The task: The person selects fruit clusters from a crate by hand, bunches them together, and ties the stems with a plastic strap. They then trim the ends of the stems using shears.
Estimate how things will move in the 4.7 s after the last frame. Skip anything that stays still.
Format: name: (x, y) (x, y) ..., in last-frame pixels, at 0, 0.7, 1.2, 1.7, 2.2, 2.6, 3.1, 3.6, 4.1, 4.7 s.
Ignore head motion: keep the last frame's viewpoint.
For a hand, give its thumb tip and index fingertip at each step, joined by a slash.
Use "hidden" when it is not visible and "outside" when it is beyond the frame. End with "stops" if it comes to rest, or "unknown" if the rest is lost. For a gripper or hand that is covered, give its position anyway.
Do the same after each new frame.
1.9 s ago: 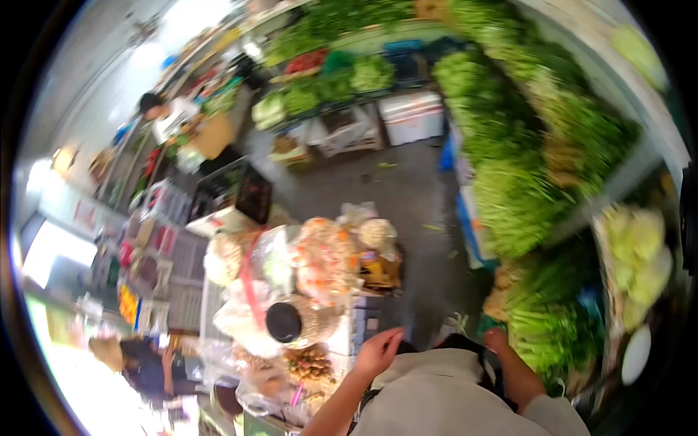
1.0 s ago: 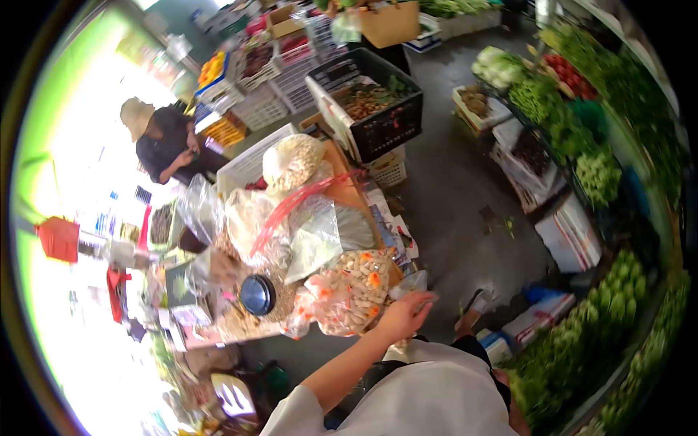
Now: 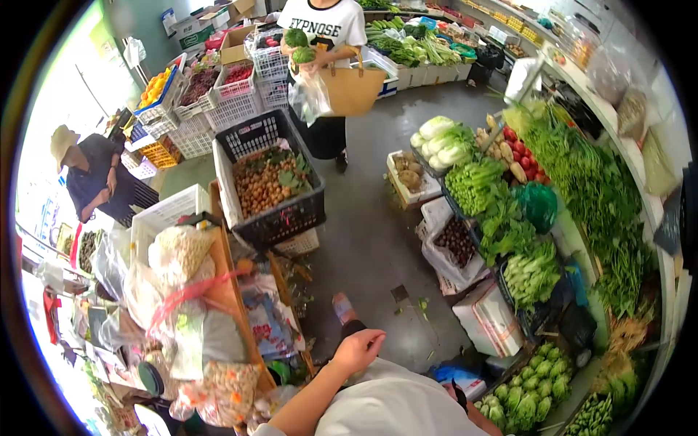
bunch of yellow-brown fruit on stems: hidden hidden hidden (260, 163) (268, 175) (266, 191) (278, 163) (262, 154) (257, 144) (262, 174)
left hand: (383, 339)/(383, 334) (288, 221)/(289, 221) (294, 204)/(294, 207) (287, 185)/(288, 184) (278, 172)/(294, 166) (273, 184)/(283, 177) (283, 159)/(287, 156) (266, 147)/(271, 147) (268, 141)/(275, 133) (273, 166)/(274, 159)
right hand: (444, 386)/(444, 388) (349, 172)/(347, 173) (304, 198)/(310, 193) (277, 156)/(279, 161) (283, 161)/(283, 164) (271, 158)/(271, 163) (248, 170)/(252, 169) (247, 128)/(251, 134) (266, 125)/(262, 130) (245, 49)/(225, 60)

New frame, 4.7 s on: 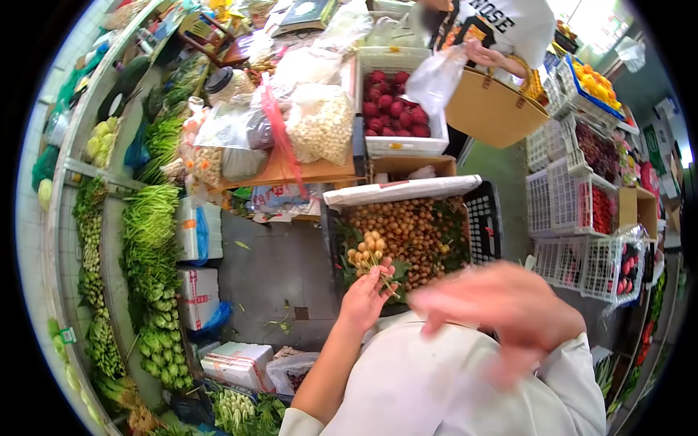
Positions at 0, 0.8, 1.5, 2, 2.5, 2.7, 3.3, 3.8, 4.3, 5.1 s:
bunch of yellow-brown fruit on stems: (369, 252) (374, 242) (383, 252) (374, 262) (368, 253) (377, 253) (381, 256) (387, 254) (403, 244) (391, 242)
left hand: (374, 269)/(386, 273) (381, 263)/(393, 266) (383, 268)/(401, 263) (385, 258)/(415, 251) (383, 252)/(403, 255) (386, 255)/(407, 257) (383, 254)/(411, 258) (379, 265)/(392, 263) (403, 272)/(416, 270) (394, 264)/(407, 267)
right hand: (461, 369)/(432, 312) (395, 279)/(407, 293) (402, 269)/(397, 285) (409, 269)/(418, 283) (407, 279)/(406, 293) (407, 272)/(408, 279) (406, 276)/(404, 284) (409, 262)/(405, 277) (414, 258)/(419, 264) (407, 277)/(414, 277)

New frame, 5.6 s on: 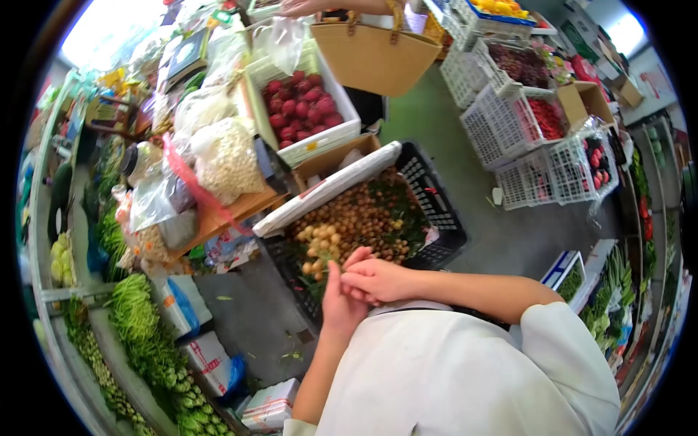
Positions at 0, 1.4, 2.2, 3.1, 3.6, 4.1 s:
bunch of yellow-brown fruit on stems: (321, 249) (319, 288) (317, 280) (308, 271) (307, 268) (327, 273)
left hand: (328, 262)/(364, 250) (330, 298)/(331, 321) (327, 286)/(331, 305) (320, 272)/(353, 265) (322, 277)/(333, 291) (332, 281)/(343, 295)
right hand: (344, 277)/(351, 293) (397, 202)/(399, 196) (385, 210)/(386, 212) (345, 287)/(333, 278) (527, 413)/(488, 389) unknown

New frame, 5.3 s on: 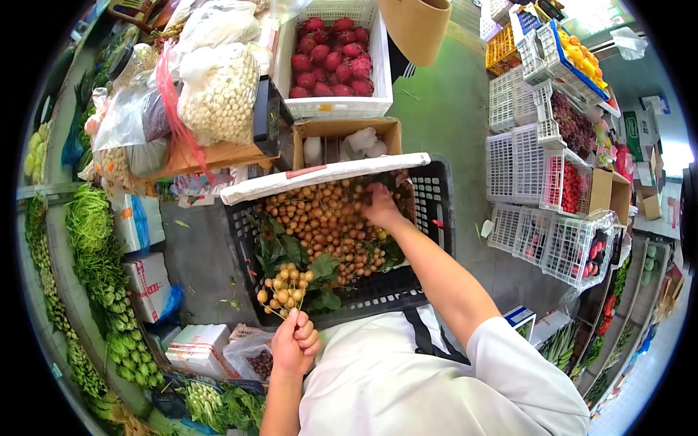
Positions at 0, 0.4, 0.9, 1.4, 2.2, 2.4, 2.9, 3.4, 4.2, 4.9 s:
bunch of yellow-brown fruit on stems: hidden (284, 295) (282, 298) (279, 292) (273, 283) (273, 282) (282, 279) (282, 277) (285, 271) (288, 281)
right hand: (361, 204)/(364, 186) (366, 202)/(367, 176) (366, 220)/(370, 200) (350, 201)/(364, 211) (334, 265)/(347, 246) (361, 242)/(360, 250) (348, 256)/(353, 263) (351, 250)/(345, 260) (383, 286)/(380, 293) (315, 325)/(321, 315)

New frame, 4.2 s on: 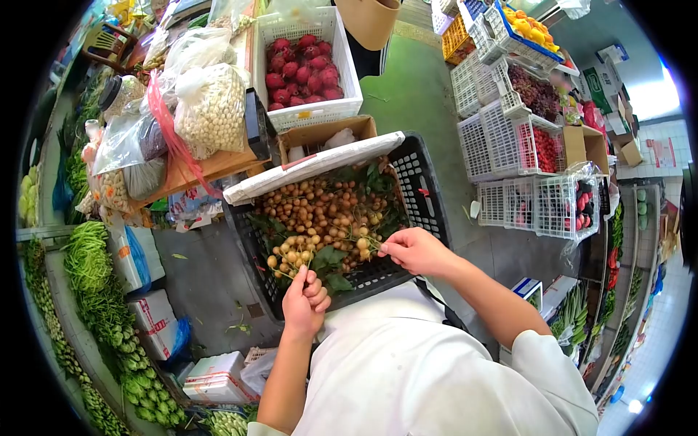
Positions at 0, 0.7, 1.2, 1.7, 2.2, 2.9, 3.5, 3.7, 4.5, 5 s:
bunch of yellow-brown fruit on stems: (292, 255) (297, 257) (288, 264) (291, 258) (290, 260) (284, 263) (303, 248) (313, 236) (322, 233) (331, 228)
left hand: (302, 268)/(309, 280) (309, 273)/(331, 285) (297, 275)/(311, 281) (302, 270)/(317, 275) (300, 271)/(313, 280) (294, 273)/(306, 286) (323, 262)/(336, 267) (322, 253)/(342, 269) (326, 259)/(336, 264) (346, 259)/(348, 269)
right hand: (385, 249)/(384, 259) (330, 293)/(334, 284) (638, 349)/(595, 362) (659, 318)/(610, 338) (343, 240)/(372, 234) (360, 243)/(360, 252) (351, 239)/(361, 241) (338, 266)/(345, 256) (346, 281)/(350, 270) (352, 268)/(348, 252)

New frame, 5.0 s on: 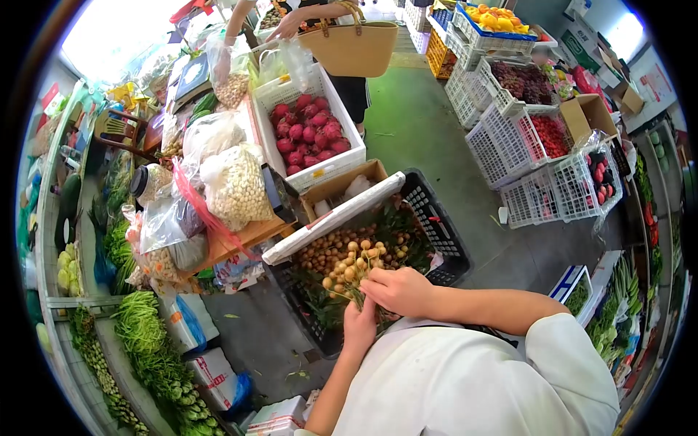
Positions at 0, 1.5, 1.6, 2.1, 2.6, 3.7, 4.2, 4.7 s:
bunch of yellow-brown fruit on stems: (354, 270) (363, 275) (360, 275) (347, 273) (358, 273) (342, 280) (337, 289) (328, 312)
left hand: (372, 294)/(377, 302) (359, 301)/(372, 311) (348, 302)/(360, 311) (360, 294)/(369, 295) (380, 301)/(385, 310) (345, 292)/(355, 307) (348, 300)/(364, 312) (352, 321)/(362, 333)
right hand: (377, 300)/(371, 287) (370, 231)/(349, 250) (364, 234)/(343, 253) (381, 234)/(361, 258) (368, 248)/(343, 248) (380, 274)/(372, 258) (370, 294)/(370, 282) (347, 279)/(347, 268)

